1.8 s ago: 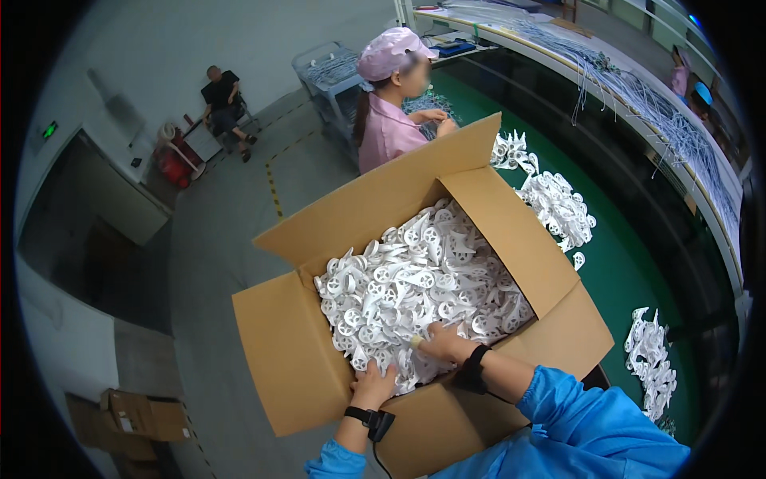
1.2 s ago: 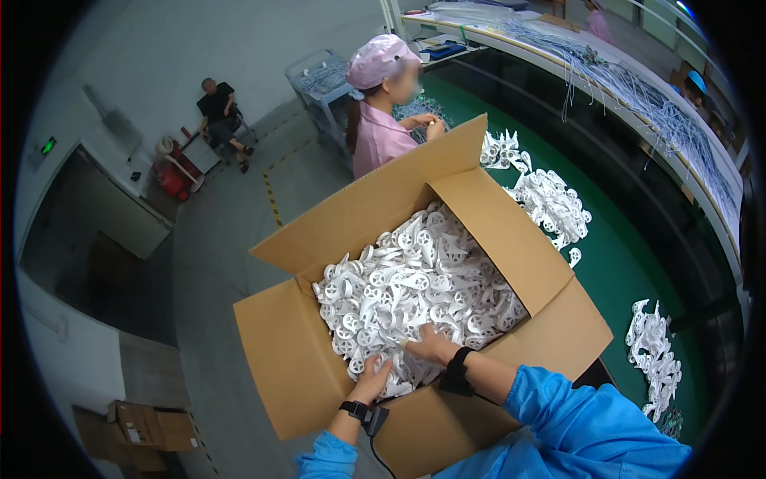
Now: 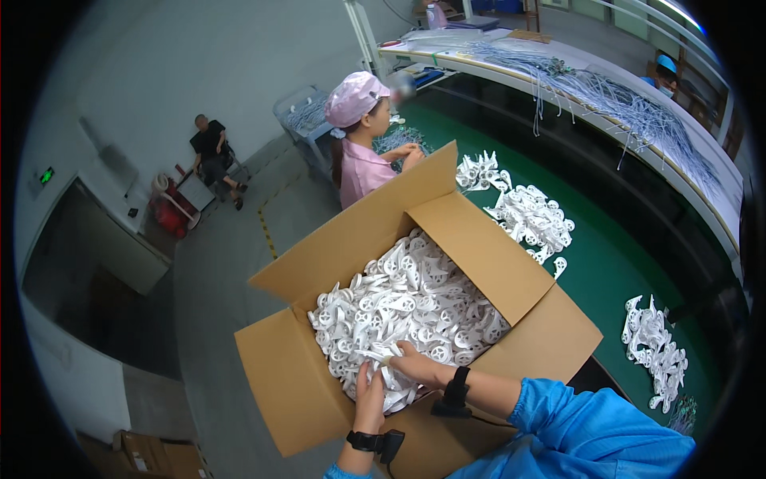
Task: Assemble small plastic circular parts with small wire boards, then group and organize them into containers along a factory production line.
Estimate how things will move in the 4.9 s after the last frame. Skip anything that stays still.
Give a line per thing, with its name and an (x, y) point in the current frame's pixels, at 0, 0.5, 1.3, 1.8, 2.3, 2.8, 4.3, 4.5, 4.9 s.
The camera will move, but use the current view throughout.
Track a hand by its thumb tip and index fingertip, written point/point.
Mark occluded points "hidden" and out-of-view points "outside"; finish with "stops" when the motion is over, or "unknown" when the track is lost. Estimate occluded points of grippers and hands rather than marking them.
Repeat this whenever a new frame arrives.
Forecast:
handful of white plastic parts: (393, 374) (486, 319) (680, 335) (681, 342) (685, 320) hidden hidden hidden hidden
handful of white plastic parts: hidden hidden hidden hidden hidden (375, 349) (373, 339) stops
left hand: (377, 371)/(370, 362) (434, 343)/(416, 319) (660, 345)/(661, 328) (658, 346)/(657, 334) (528, 333)/(531, 334) (347, 347)/(329, 345) (366, 341)/(358, 342) stops
right hand: (387, 361)/(398, 346) (470, 328)/(467, 297) (667, 347)/(666, 341) (670, 362)/(676, 361) (648, 306)/(647, 306) (399, 327)/(403, 310) (372, 332)/(387, 308) stops

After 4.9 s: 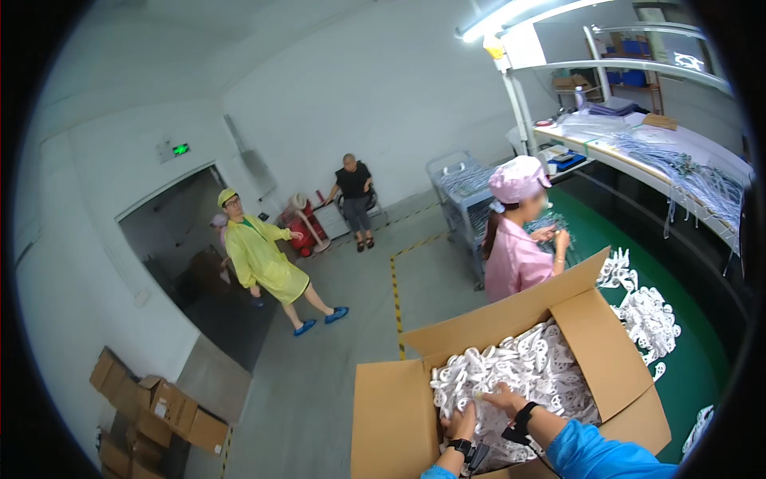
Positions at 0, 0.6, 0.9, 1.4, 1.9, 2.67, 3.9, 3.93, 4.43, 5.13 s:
handful of white plastic parts: (481, 402) (473, 414) (469, 414) (465, 405) (639, 361) hidden hidden hidden hidden hidden
left hand: (472, 403)/(458, 406) (468, 416)/(458, 417) (464, 419)/(459, 417) (463, 412)/(455, 403) (636, 380)/(615, 356) unknown
right hand: (481, 397)/(500, 388) (479, 405)/(488, 399) (478, 406)/(482, 402) (485, 400)/(479, 390) (656, 376)/(657, 348) unknown

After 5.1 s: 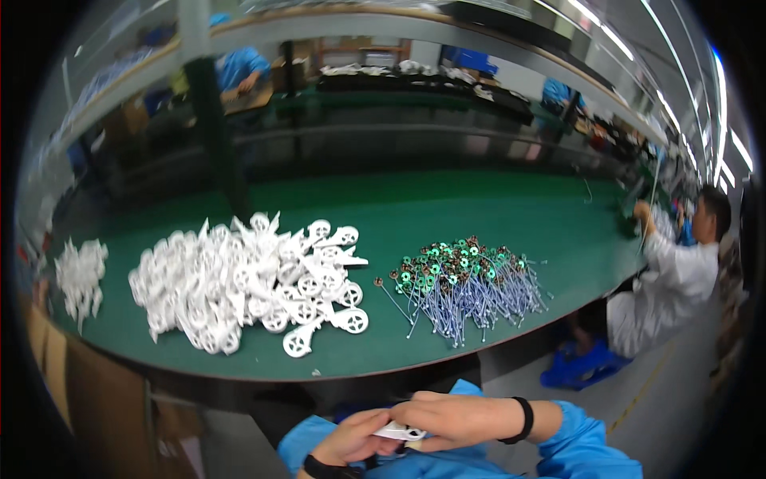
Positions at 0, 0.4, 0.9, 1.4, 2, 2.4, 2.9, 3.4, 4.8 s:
white plastic circular part: (403, 431) (365, 383) (356, 344) (366, 375) (393, 382) (385, 385) (383, 383) (387, 385) (375, 386)
small round board with wire: hidden hidden (394, 280) (437, 325) (419, 377) (415, 368) (403, 383) (399, 383) (386, 380)
left hand: (377, 413)/(401, 422) (361, 394)/(355, 367) (363, 356)/(353, 336) (381, 394)/(371, 366) (405, 392)/(402, 375) (394, 386)/(395, 379) (386, 391)/(386, 371) (389, 397)/(388, 373) (377, 391)/(386, 375)
right hand: (421, 447)/(396, 423) (403, 289)/(414, 286) (391, 291)/(401, 291) (440, 327)/(438, 326) (422, 388)/(423, 380) (420, 389)/(423, 367) (401, 395)/(409, 378) (397, 392)/(406, 380) (396, 394)/(392, 376)

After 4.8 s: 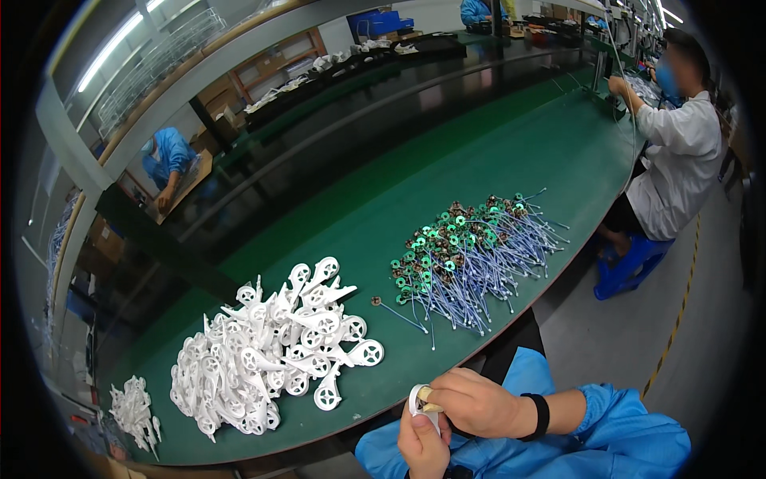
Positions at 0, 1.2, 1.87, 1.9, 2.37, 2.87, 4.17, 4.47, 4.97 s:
white plastic circular part: (420, 404) (418, 403) (431, 390) (431, 389) (457, 365) (516, 335) (550, 182) (561, 184) (561, 184)
small round board with wire: (423, 401) (419, 398) (441, 377) (442, 376) (457, 359) (510, 339) hidden (557, 182) (557, 182)
left hand: (416, 417)/(424, 391) (402, 413)/(432, 407) (430, 406)/(428, 385) (432, 405)/(427, 384) (429, 374)/(467, 377) (510, 363)/(498, 338) (387, 367)/(384, 359) (371, 377)/(356, 362) (376, 375)/(370, 366)
right hand: (439, 411)/(426, 396) (444, 412)/(421, 396) (446, 406)/(436, 385) (447, 406)/(437, 384) (512, 351)/(502, 336) (528, 354)/(499, 312) (538, 190)/(538, 179) (520, 220)/(516, 216) (537, 201)/(529, 194)

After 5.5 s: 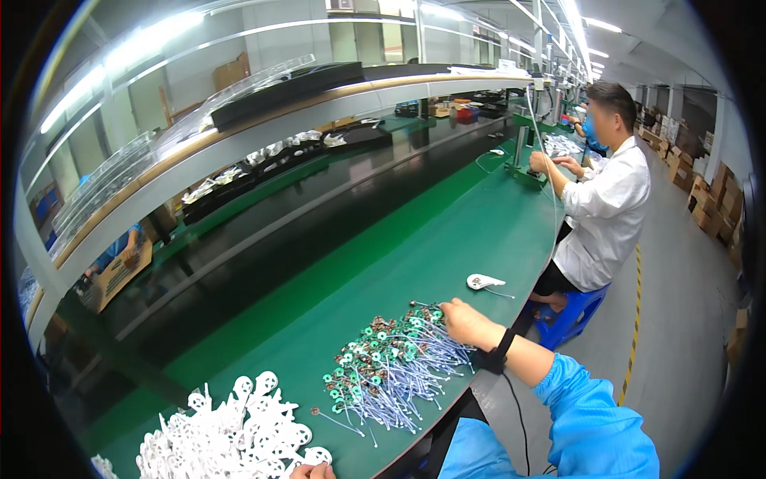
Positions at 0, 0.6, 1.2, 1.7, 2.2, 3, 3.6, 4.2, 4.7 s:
white plastic circular part: (481, 283) (463, 262) (449, 267) stops
small round board with wire: (476, 281) (459, 262) (446, 266) stops
white plastic circular part: (316, 457) (322, 462) (313, 474) (311, 474) (338, 475) (353, 476) outside outside outside
small round board with wire: (316, 412) (316, 412) (316, 412) (316, 409) (347, 446) (394, 467) outside outside outside
left hand: (328, 473)/(321, 465) (331, 476)/(327, 469) outside/(320, 478) (337, 473)/(300, 459) (359, 474)/(334, 460) (378, 477)/(350, 461) outside/(356, 466) outside/(338, 470) outside/(365, 477)
right hand: (451, 318)/(444, 310) (470, 274)/(468, 257) (347, 427)/(353, 420) (326, 406)/(327, 398) (368, 446)/(367, 427) (410, 470)/(409, 451) outside/(386, 474) outside/(398, 476) outside

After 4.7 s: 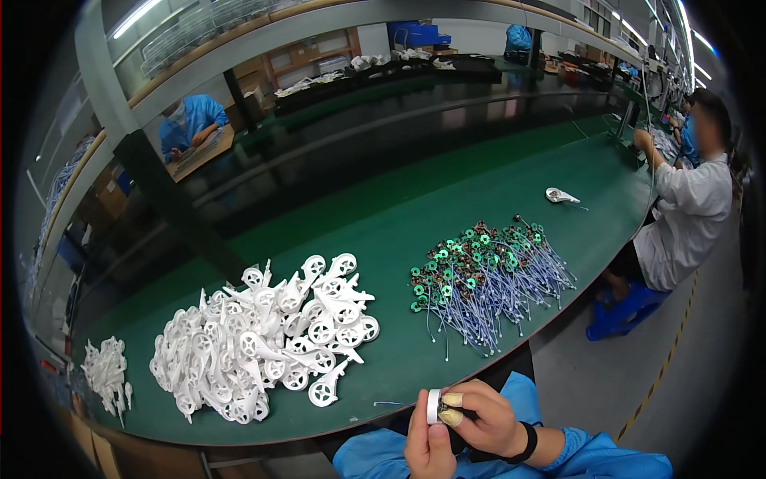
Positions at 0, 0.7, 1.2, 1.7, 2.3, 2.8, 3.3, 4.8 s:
white plastic circular part: (433, 406) (431, 401) (429, 401) (432, 403) (545, 313) (565, 212) (571, 216) (571, 216)
small round board with wire: (442, 406) (434, 400) (429, 397) (430, 398) hidden hidden (570, 213) (570, 213)
white plastic circular part: (323, 390) (323, 390) (323, 390) (323, 390) (323, 390) (323, 387) (334, 389) (416, 395)
small round board with wire: hidden hidden hidden hidden hidden hidden (481, 258) (481, 381)
left hand: (437, 425)/(426, 394) (428, 417)/(425, 392) (411, 414)/(426, 395) (405, 413)/(435, 403) (488, 401)/(486, 367) (337, 398)/(315, 384) (347, 392)/(326, 388) (431, 407)/(425, 391)
right hand: (443, 415)/(447, 399) (446, 406)/(439, 394) (443, 410)/(440, 390) (458, 409)/(453, 392) (542, 338)/(546, 305) (555, 218)/(557, 200) (485, 261)/(493, 261) (439, 406)/(437, 396)

